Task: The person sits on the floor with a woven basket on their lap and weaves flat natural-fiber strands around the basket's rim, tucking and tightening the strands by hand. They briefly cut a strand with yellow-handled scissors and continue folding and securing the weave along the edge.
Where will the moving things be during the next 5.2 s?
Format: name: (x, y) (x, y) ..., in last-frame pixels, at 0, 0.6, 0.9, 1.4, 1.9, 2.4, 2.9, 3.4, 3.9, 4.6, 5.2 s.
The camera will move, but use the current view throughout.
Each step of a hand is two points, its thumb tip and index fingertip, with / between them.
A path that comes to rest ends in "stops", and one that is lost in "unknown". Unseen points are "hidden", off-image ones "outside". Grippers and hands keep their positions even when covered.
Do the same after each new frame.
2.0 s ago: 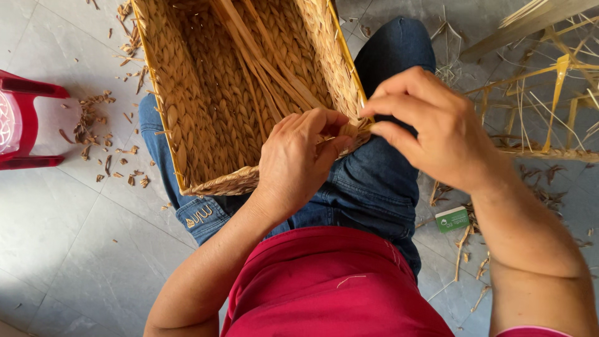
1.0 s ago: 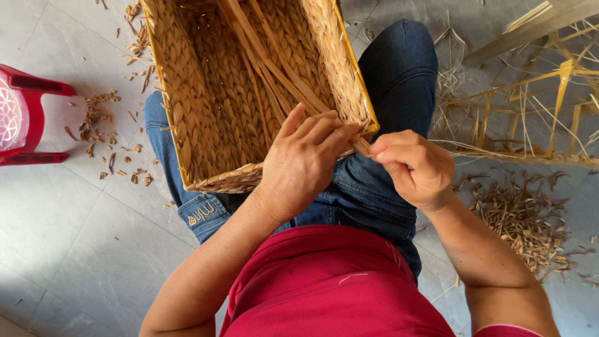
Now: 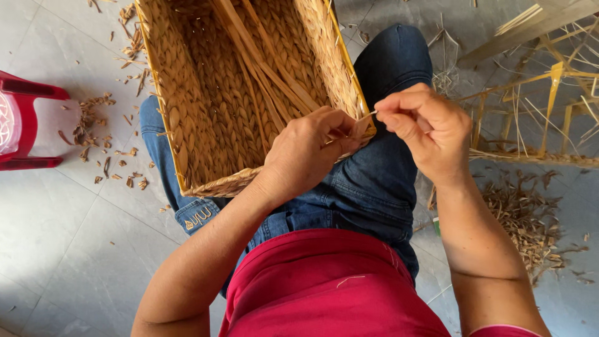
left hand: (358, 144)/(350, 134) (354, 134)/(351, 130) (362, 144)/(345, 136) (354, 142)/(340, 134) (356, 137)/(341, 135) (356, 136)/(344, 139) (353, 126)/(340, 135) (360, 138)/(359, 130) (357, 145)/(355, 138) (359, 147)/(356, 143) (353, 151)/(351, 134)
right hand: (381, 115)/(383, 107) (365, 120)/(352, 113) (361, 120)/(353, 112) (364, 126)/(360, 120) (369, 127)/(364, 127) (366, 131)/(364, 131) (378, 141)/(381, 133) (372, 142)/(378, 138) (367, 145)/(376, 138) (368, 146)/(374, 146) (373, 143)/(374, 140)

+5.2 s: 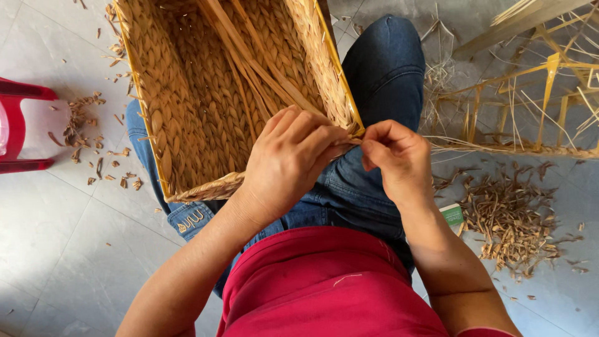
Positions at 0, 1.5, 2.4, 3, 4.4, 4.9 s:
rectangular woven basket: (237, 89) (234, 89) (233, 70) (226, 55) (213, 88) (213, 88)
long flat fiber strand: hidden hidden (238, 16) (249, 3) (462, 98) (474, 120)
left hand: (341, 151)/(339, 133) (338, 148)/(330, 136) (301, 54)/(304, 54) (289, 37)/(269, 47) (288, 208)/(281, 205) (290, 202)/(293, 208)
right hand: (364, 141)/(365, 137) (349, 129)/(358, 129) (365, 119)/(367, 117) (365, 122)/(363, 118) (342, 158)/(339, 142) (319, 161)/(313, 156)

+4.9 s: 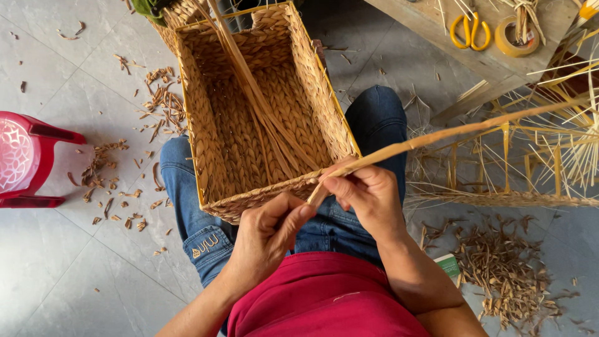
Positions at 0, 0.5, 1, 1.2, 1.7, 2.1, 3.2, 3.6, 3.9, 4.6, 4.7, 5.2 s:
rectangular woven basket: (264, 114) (264, 114) (264, 114) (264, 114) (264, 114) (264, 114) (264, 114) (264, 114) (269, 123) stops
long flat fiber strand: (435, 138) (401, 108) (411, 118) (403, 136) (469, 166) (420, 153) (405, 147) (456, 175) (509, 146) (453, 151) (447, 150) (447, 151)
left hand: (306, 210)/(307, 219) (309, 238)/(310, 246) (293, 257)/(291, 265) (284, 267)/(282, 274) (324, 251)/(339, 237) (354, 223)/(370, 190) (364, 216)/(367, 221) (352, 231)/(354, 221) (346, 176)/(346, 161) (344, 176)/(345, 166) (343, 174)/(346, 165) (352, 167)/(346, 166)
right hand: (329, 180)/(324, 177) (354, 151)/(352, 154) (410, 113)/(407, 117) (450, 91)/(441, 98) (516, 41)/(497, 60) (519, 11)/(508, 47) outside/(508, 21) (488, 72)/(493, 79) (474, 128)/(480, 129) (373, 163)/(375, 157) (370, 164)/(371, 156) (359, 172)/(362, 166)

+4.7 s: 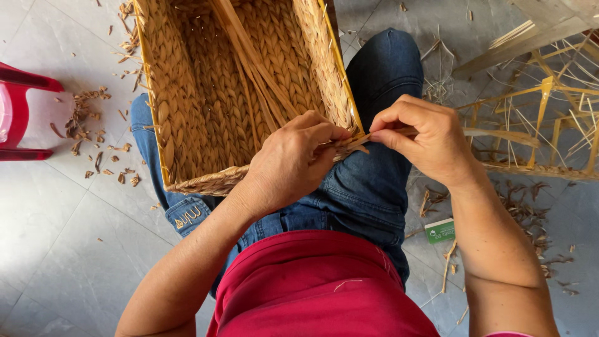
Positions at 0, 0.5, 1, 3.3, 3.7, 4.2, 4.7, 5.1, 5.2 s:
long flat fiber strand: (482, 133) (481, 135) (478, 140) (385, 51) (358, 50) (352, 47) (368, 54) (358, 59) (349, 67)
left hand: (340, 150)/(345, 138) (351, 142)/(344, 140) (356, 143)/(349, 140) (358, 138)/(349, 135) stops
right hand: (375, 135)/(377, 126) (360, 147)/(364, 142) (368, 138)/(373, 121) outside/(388, 1) (339, 12)/(335, 32) (339, 81)/(330, 70) (377, 124)/(387, 113) (362, 164)/(371, 160) (379, 179)/(389, 176)

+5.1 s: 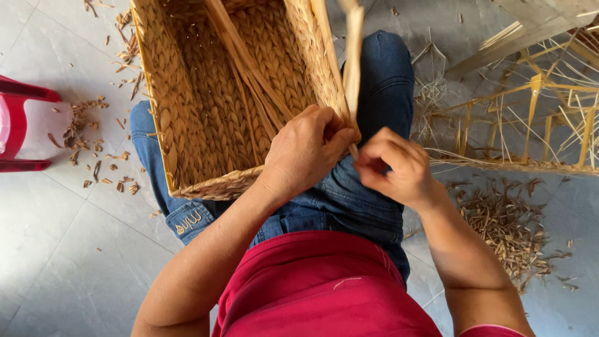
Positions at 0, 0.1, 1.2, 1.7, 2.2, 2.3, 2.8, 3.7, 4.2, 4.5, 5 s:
long flat fiber strand: (353, 61) (345, 69) (472, 196) (468, 128) (463, 55) (470, 59) (440, 53) (400, 53) (399, 52) (398, 55) (394, 46)
left hand: (351, 135)/(337, 135) (352, 136)/(340, 136) (352, 134)/(336, 133) (351, 146)/(348, 140) (357, 143)/(349, 137) (353, 142)/(347, 135) (349, 145)/(343, 133) (340, 153)/(346, 129) (339, 142)/(351, 124) (347, 154)/(357, 128) (360, 128)/(351, 125)
right hand: (361, 162)/(369, 158) (377, 177)/(387, 173) outside/(592, 236) unknown

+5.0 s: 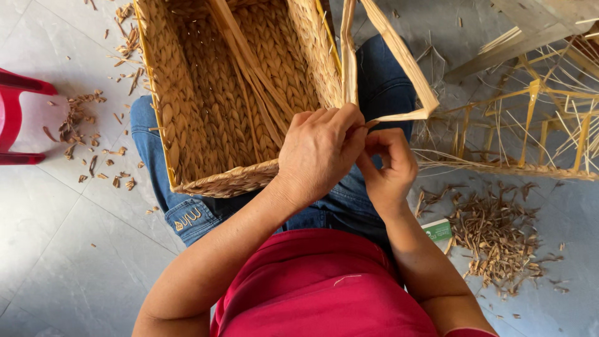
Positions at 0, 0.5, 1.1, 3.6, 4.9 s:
rectangular woven basket: (245, 89) (246, 88) (248, 89) (149, 78) (200, 63)
long flat fiber strand: (398, 49) (394, 48) (370, 49) (182, 11) (235, 47)
left hand: (363, 130)/(354, 127) (361, 130)/(354, 124) (360, 129)/(349, 123) (163, 173)/(170, 178) (108, 118)/(93, 101)
right hand: (356, 147)/(369, 140) (360, 148)/(366, 146) (368, 151)/(373, 144) outside (365, 11)/(363, 18)

